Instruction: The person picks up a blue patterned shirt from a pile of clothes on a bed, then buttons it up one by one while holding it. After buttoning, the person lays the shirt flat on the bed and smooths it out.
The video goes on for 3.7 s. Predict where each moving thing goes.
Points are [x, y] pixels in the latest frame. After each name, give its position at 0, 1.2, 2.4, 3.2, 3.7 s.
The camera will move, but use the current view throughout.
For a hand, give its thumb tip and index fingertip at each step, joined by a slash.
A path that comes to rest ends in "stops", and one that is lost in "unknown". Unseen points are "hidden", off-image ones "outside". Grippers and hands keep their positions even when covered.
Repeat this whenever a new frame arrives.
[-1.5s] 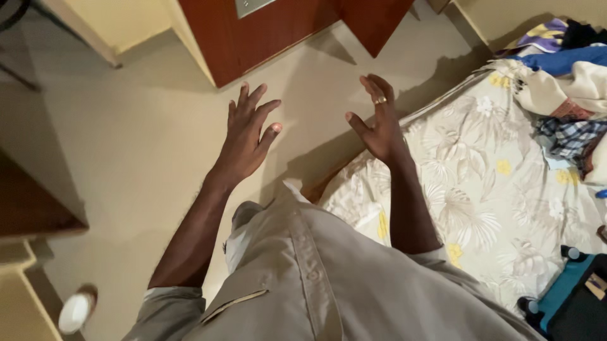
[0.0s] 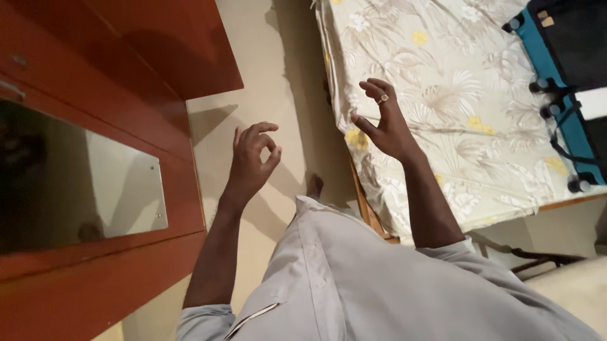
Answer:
left hand: [278, 150]/[271, 153] outside outside outside outside
right hand: [353, 119]/[361, 85] outside outside outside outside

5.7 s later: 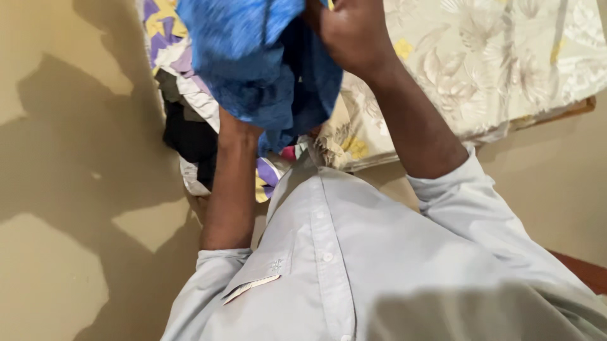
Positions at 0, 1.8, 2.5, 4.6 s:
blue patterned shirt: [261, 62] [591, 75] [602, 68] outside
left hand: [252, 50]/[252, 30] outside outside outside
right hand: outside/[318, 13] outside outside outside

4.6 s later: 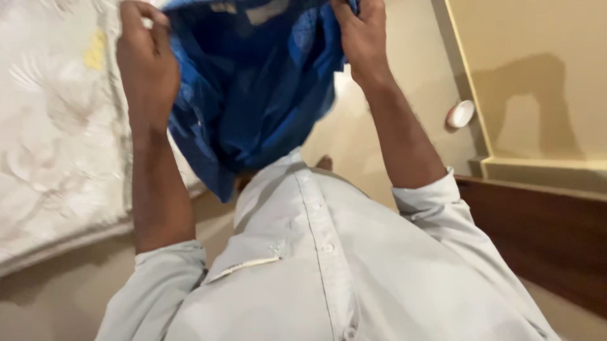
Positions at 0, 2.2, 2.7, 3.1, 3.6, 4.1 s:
blue patterned shirt: [254, 85] outside outside outside outside outside
left hand: [156, 15]/[151, 15] outside [0, 13]/outside outside outside outside

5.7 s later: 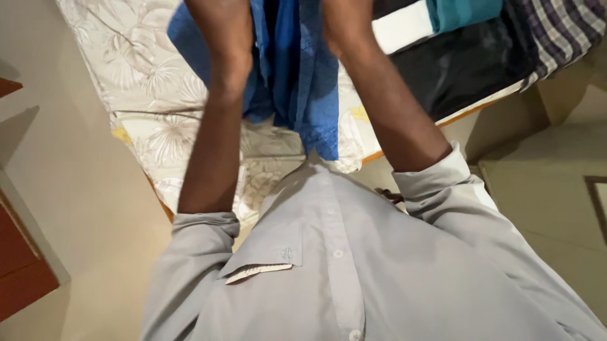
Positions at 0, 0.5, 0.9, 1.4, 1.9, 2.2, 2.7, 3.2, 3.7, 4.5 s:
blue patterned shirt: [282, 66] [281, 86] [298, 72] [316, 64] [331, 74] [330, 79] [328, 83] [329, 81] [326, 88] [336, 87]
left hand: outside [270, 24]/[269, 6] [295, 21]/[288, 13] [307, 21]/[302, 22] [324, 34]/[319, 30] [320, 43]/[316, 41] [317, 46]/[316, 42] [316, 46]/[317, 43] [313, 55]/[314, 53] [322, 57]/[322, 55]

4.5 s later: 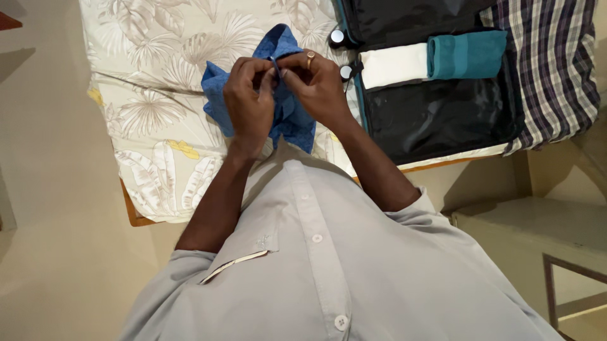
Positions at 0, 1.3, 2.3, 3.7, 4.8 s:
blue patterned shirt: [281, 102] [255, 83] [262, 97] [264, 85] [267, 75]
left hand: [271, 69]/[270, 68] [266, 70]/[273, 71] [269, 83]/[272, 79] [254, 23]/[252, 33] outside
right hand: [281, 71]/[278, 63] [283, 76]/[275, 66] [272, 86]/[268, 73] [277, 89]/[285, 88] [317, 13]/[322, 18]

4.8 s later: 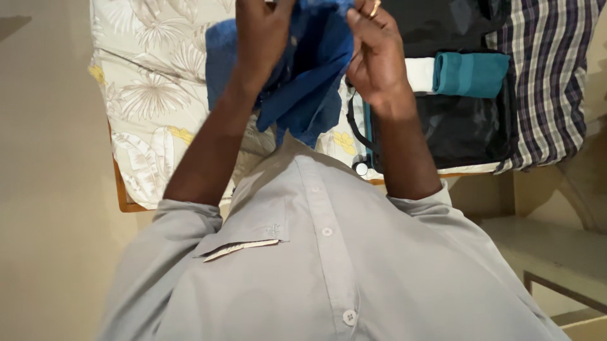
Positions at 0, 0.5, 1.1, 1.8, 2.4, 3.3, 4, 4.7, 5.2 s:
blue patterned shirt: [294, 71] [306, 74] [314, 80] [321, 102] [308, 106] [302, 106] [296, 109] [297, 99] [303, 82]
left hand: outside [301, 55]/[301, 46] [309, 55]/[308, 48] [325, 86]/[328, 78] [319, 72]/[322, 59] [307, 74]/[307, 64] [303, 76]/[305, 67] [301, 63]/[297, 50] [310, 27]/[302, 38]
right hand: [354, 15]/[360, 20] [356, 7]/[344, 21] [363, 31]/[355, 29] [345, 49]/[345, 44] [330, 70]/[329, 63] [317, 78]/[315, 72] [306, 84]/[307, 77] [305, 81]/[318, 72] [306, 76]/[312, 79]

